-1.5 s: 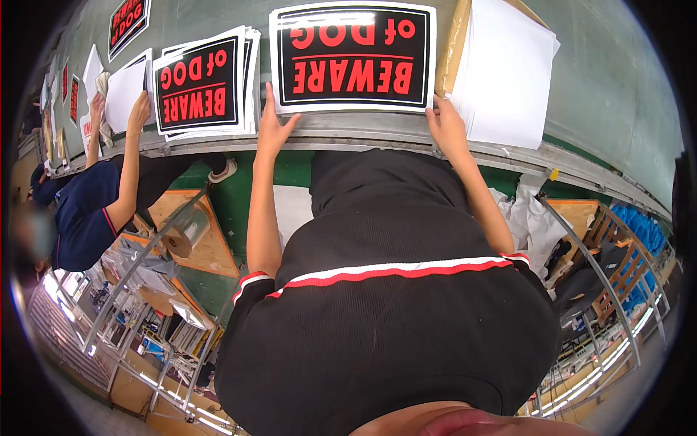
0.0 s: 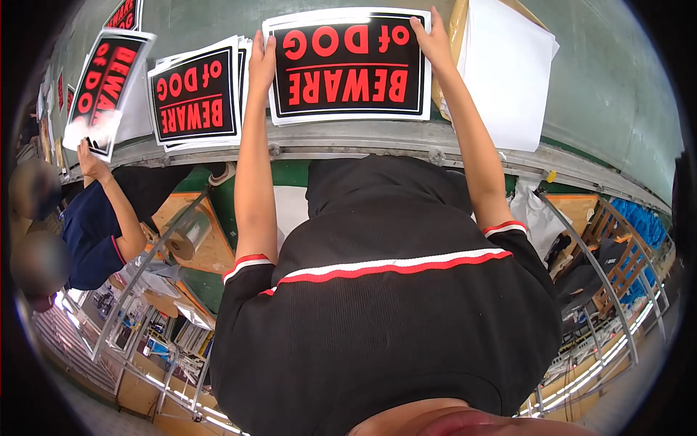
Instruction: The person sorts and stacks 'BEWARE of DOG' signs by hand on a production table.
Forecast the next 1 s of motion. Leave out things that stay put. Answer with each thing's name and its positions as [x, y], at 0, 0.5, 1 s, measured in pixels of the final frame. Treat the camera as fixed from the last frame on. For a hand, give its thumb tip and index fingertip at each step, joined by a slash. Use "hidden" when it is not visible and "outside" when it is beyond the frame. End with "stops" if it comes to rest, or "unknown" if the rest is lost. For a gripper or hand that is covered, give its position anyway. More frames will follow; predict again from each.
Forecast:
left hand: [271, 36]/[258, 33] [292, 125]/[258, 103] [291, 124]/[259, 102]
right hand: [408, 19]/[434, 8] [345, 5]/outside [283, 27]/[291, 22]

